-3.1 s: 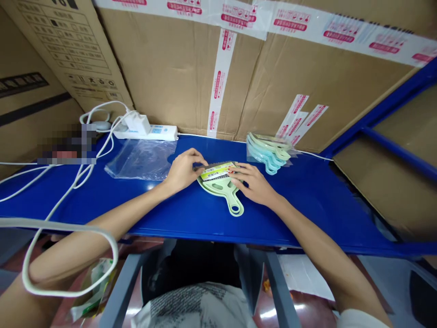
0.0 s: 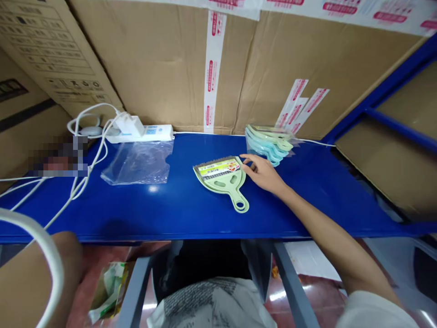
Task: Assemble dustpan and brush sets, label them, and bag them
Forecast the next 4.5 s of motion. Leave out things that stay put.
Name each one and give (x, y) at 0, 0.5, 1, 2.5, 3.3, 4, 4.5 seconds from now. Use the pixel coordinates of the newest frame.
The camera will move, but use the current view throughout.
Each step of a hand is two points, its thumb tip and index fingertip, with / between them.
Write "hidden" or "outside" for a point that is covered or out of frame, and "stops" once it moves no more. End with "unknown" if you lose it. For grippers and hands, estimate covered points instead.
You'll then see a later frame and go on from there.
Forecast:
green dustpan and brush set: (223, 180) (223, 180) (223, 180) (229, 157) (226, 168) stops
yellow printed label card: (218, 168) (218, 168) (218, 168) (233, 149) (239, 170) stops
right hand: (244, 165)/(240, 158) (244, 165)/(240, 157) (243, 165)/(239, 157) (249, 159)/(258, 151) (247, 158)/(244, 158) (242, 167)/(239, 160) (247, 161)/(245, 151)

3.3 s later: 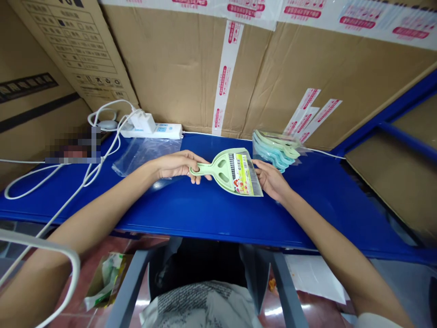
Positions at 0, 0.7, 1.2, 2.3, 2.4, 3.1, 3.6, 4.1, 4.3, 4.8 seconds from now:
green dustpan and brush set: (229, 171) (230, 172) (232, 170) (241, 164) (240, 166) (240, 166) (241, 163) (249, 163) (244, 176) (229, 187)
yellow printed label card: (242, 174) (243, 173) (245, 173) (255, 166) (254, 168) (253, 168) (254, 164) (263, 161) (257, 171) (238, 183)
clear plastic bag: (145, 156) (145, 156) (145, 156) (189, 210) (189, 213) (184, 225) (192, 201) (196, 198) (201, 206) (201, 203)
left hand: (199, 173)/(214, 170) (200, 176)/(212, 175) (204, 172)/(215, 171) (188, 180)/(190, 176) (188, 185)/(190, 181) (197, 196)/(194, 200) (203, 181)/(204, 187) (209, 175)/(206, 176) (216, 182)/(218, 179) (222, 181)/(227, 179)
right hand: (251, 162)/(247, 163) (245, 171)/(243, 165) (251, 166)/(249, 156) (260, 160)/(258, 152) (260, 161)/(257, 152) (262, 165)/(255, 161) (257, 163)/(258, 160) (265, 160)/(264, 156) (257, 168)/(255, 165) (239, 181)/(238, 177)

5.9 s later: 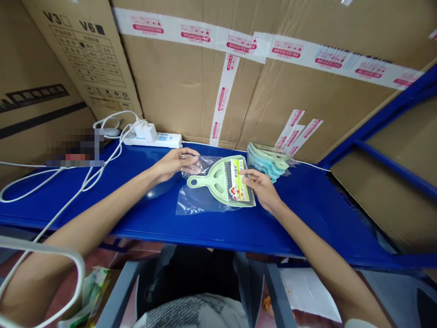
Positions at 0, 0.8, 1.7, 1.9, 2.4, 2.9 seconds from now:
green dustpan and brush set: (225, 181) (226, 171) (227, 171) (226, 172) (225, 171) (226, 175)
clear plastic bag: (208, 187) (217, 167) (222, 170) (221, 171) (222, 172) (224, 175)
left hand: (199, 159)/(198, 156) (205, 169)/(211, 151) (205, 158)/(211, 155) (205, 158)/(212, 154) (201, 156)/(209, 157) (204, 159)/(210, 161)
right hand: (241, 178)/(240, 174) (247, 174)/(245, 162) (247, 173)/(245, 163) (244, 175)/(242, 165) (253, 169)/(256, 155) (256, 163)/(246, 164)

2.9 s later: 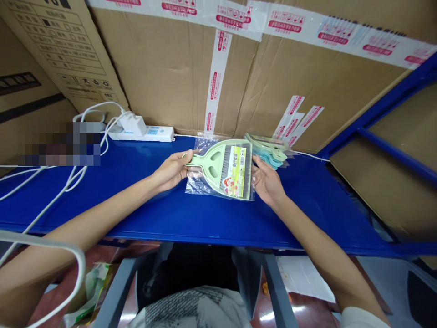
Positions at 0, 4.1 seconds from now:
green dustpan and brush set: (221, 168) (269, 140)
clear plastic bag: (219, 168) (268, 139)
right hand: (253, 154)/(242, 155) (296, 141)/(281, 142)

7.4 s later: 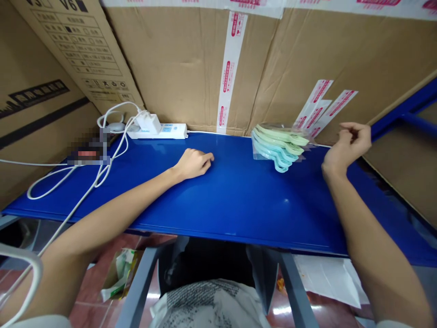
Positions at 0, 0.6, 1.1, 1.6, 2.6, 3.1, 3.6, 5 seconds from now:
left hand: (208, 160)/(210, 161) (214, 162)/(205, 169) stops
right hand: (319, 122)/(315, 119) (249, 171)/(241, 170) (246, 172)/(259, 179) (246, 171)/(258, 178) (246, 172)/(257, 179) (246, 170)/(241, 168) (246, 171)/(238, 165) (277, 152)/(281, 140)

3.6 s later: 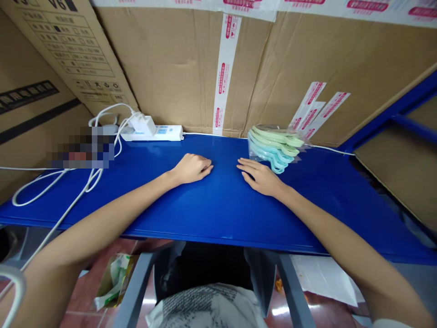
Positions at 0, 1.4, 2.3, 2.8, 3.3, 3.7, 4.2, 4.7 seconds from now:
green dustpan and brush set: (277, 136) (277, 136) (280, 132) (277, 136) (280, 134) (268, 116) (225, 148) (243, 143)
yellow printed label card: hidden hidden hidden hidden hidden (260, 108) (204, 145) (219, 137)
clear plastic bag: (276, 134) (276, 134) (279, 131) (276, 134) (279, 132) (260, 113) (219, 150) (237, 144)
bagged green dustpan and brush set: (274, 143) (274, 143) (276, 140) (273, 142) (278, 140) (263, 131) (223, 164) (238, 160)
yellow printed label card: hidden hidden hidden hidden hidden hidden (201, 167) (208, 157)
left hand: (211, 166)/(203, 172) (211, 166)/(203, 171) (212, 166)/(203, 172) (236, 166)/(238, 148) (264, 162)/(268, 149) (209, 137)/(211, 134) (196, 138)/(201, 137) (206, 162)/(212, 152)
right hand: (242, 173)/(234, 167) (273, 153)/(277, 141) (277, 159)/(276, 145) (282, 149)/(282, 140) (290, 145)/(287, 139) (285, 146)/(277, 141) (261, 157)/(257, 156) (276, 148)/(275, 146)

